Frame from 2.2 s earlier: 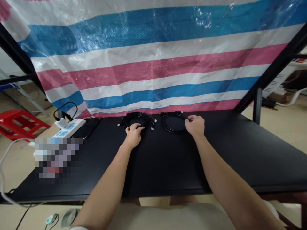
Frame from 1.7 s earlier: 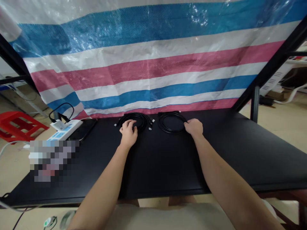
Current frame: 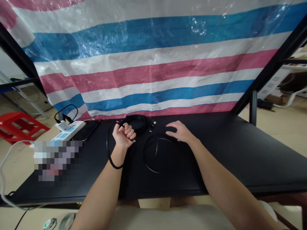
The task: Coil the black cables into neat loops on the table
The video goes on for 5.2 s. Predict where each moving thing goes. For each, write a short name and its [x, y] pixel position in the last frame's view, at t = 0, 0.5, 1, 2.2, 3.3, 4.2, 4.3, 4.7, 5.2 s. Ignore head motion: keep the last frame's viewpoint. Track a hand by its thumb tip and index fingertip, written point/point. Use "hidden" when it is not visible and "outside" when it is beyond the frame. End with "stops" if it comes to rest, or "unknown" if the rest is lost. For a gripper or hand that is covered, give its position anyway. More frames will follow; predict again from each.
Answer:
black cable: [151, 148] [156, 123] [158, 120] [163, 119] [152, 128] [156, 125] [155, 126] [153, 128] [152, 128]
left hand: [117, 118]/[123, 130] [97, 118]/[107, 128] [88, 123]/[98, 132] [132, 119]/[131, 127] [135, 121]/[138, 129] [146, 124]/[141, 130] [145, 124]/[139, 129] [138, 123]/[141, 130] [142, 127]/[140, 120]
right hand: [167, 132]/[165, 128] [182, 118]/[186, 118] [216, 109]/[213, 118] [177, 114]/[184, 119] [162, 125]/[166, 131] [162, 123]/[167, 131] [162, 124]/[166, 132] [159, 126]/[162, 132] [159, 128]/[159, 129]

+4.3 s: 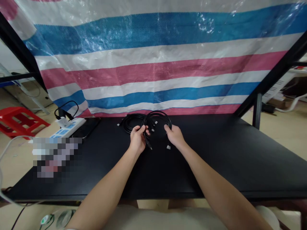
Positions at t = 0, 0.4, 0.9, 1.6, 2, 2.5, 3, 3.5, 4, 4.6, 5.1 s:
black cable: [157, 125] [154, 128] [153, 128] [152, 129] [150, 129] [134, 118] [132, 122] [153, 127] [174, 124] [175, 126] [176, 126]
bundle of coiled black cables: [135, 123] [135, 123] [135, 123] [135, 123] [135, 123] [135, 123] [131, 124] [152, 128] [174, 124] stops
left hand: [147, 124]/[141, 128] [139, 122]/[142, 129] [143, 127]/[142, 119] [142, 127]/[140, 121] [140, 125]/[141, 119] [131, 126]/[124, 117] [129, 128]/[128, 123] [125, 126]/[123, 124] [127, 128]/[126, 126] [131, 129]/[131, 126] [131, 129]/[132, 127]
right hand: [164, 124]/[168, 132] [160, 126]/[163, 132] [160, 128]/[160, 129] [160, 128]/[158, 127] [159, 127]/[158, 124] [142, 113]/[140, 115] [135, 128]/[137, 128] [158, 131]/[162, 134] [181, 126]/[181, 128] [189, 121]/[188, 120] [187, 122]/[188, 124]

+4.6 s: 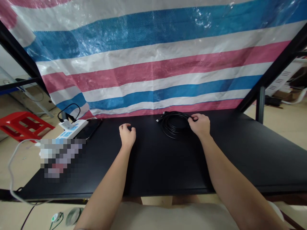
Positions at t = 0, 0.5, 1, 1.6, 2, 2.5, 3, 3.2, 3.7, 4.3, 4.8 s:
black cable: [176, 124] [176, 124] [185, 114] [170, 119] [156, 117] [151, 116] [156, 116] [155, 116] [154, 115] [162, 114] [168, 116]
left hand: [132, 128]/[131, 126] [132, 129]/[133, 127] [134, 127]/[133, 124] [151, 127]/[150, 129] [120, 116]/[125, 128] [111, 119]/[117, 129] [100, 122]/[106, 132] [100, 124]/[105, 131] [99, 122]/[105, 132] [117, 115]/[120, 128] [139, 121]/[137, 132]
right hand: [189, 118]/[189, 118] [188, 120]/[188, 121] [201, 111]/[202, 112] [182, 119]/[180, 117] [196, 117]/[194, 118] [188, 120]/[190, 123] [216, 109]/[215, 112] [215, 108]/[217, 111] [181, 122]/[195, 114] [199, 106]/[200, 114] [175, 116]/[181, 120]

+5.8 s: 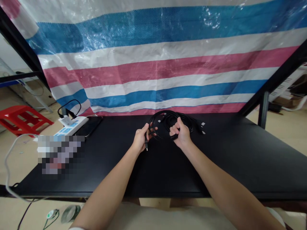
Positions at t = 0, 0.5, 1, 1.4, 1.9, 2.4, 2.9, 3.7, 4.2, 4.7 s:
black cable: [162, 126] [160, 128] [155, 134] [153, 139] [149, 132] [140, 127] [139, 123] stops
black cable: hidden hidden hidden hidden hidden hidden hidden [180, 118] [181, 119] [174, 124]
left hand: [149, 122]/[147, 136] [151, 126]/[147, 122] [143, 133]/[145, 130] [142, 133]/[141, 127] [154, 148]/[156, 145] [145, 138]/[143, 131] [140, 131]/[135, 124] [142, 131]/[134, 121] [146, 127]/[142, 119] [143, 118]/[141, 128]
right hand: [178, 114]/[180, 129] [168, 119]/[171, 129] [158, 131]/[161, 123] [155, 148]/[154, 129] [158, 134]/[157, 127] [166, 127]/[166, 124] [175, 122]/[175, 121] [190, 119]/[189, 120] [195, 113]/[191, 114] [205, 112]/[196, 115]

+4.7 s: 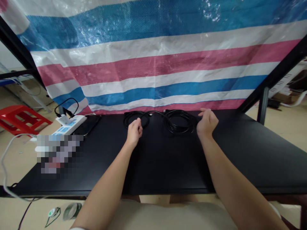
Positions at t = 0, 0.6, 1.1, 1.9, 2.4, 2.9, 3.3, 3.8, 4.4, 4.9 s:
black cable: [173, 121] [161, 125] [157, 120] [162, 114] [169, 106] [178, 108] [166, 114] [156, 122] [156, 123] [136, 117]
left hand: [141, 116]/[140, 126] [112, 113]/[118, 125] [92, 124]/[101, 129] [94, 122]/[102, 128] [116, 114]/[120, 122] [128, 114]/[130, 120] [131, 112]/[134, 125] [141, 117]/[143, 124] [144, 122]/[141, 118] [129, 119]/[124, 116]
right hand: [204, 109]/[195, 111] [188, 118]/[190, 121] [218, 109]/[219, 113] [191, 109]/[201, 110] [189, 109]/[200, 112] [202, 105]/[202, 112] [191, 107]/[185, 119] [159, 125]/[167, 128] [166, 118]/[165, 121] [146, 113]/[147, 117]

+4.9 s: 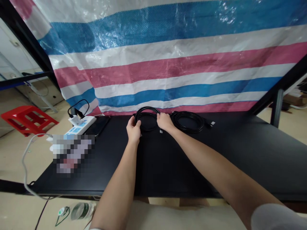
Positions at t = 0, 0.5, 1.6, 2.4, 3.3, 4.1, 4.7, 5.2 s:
black cable: hidden hidden [189, 120] [189, 121] [192, 113] [174, 117] [174, 116] [177, 116]
left hand: [140, 120]/[135, 116] [149, 131]/[151, 128] [149, 128]/[152, 124] [149, 129]/[151, 122] [164, 129]/[158, 118] [148, 117]/[148, 126] [138, 116]/[139, 122] [114, 120]/[116, 123]
right hand: [157, 114]/[157, 118] [154, 117]/[154, 117] [203, 120]/[204, 118] [202, 121]/[202, 122] [204, 116]/[208, 117] [212, 119]/[208, 116] [208, 121]/[212, 120] unknown

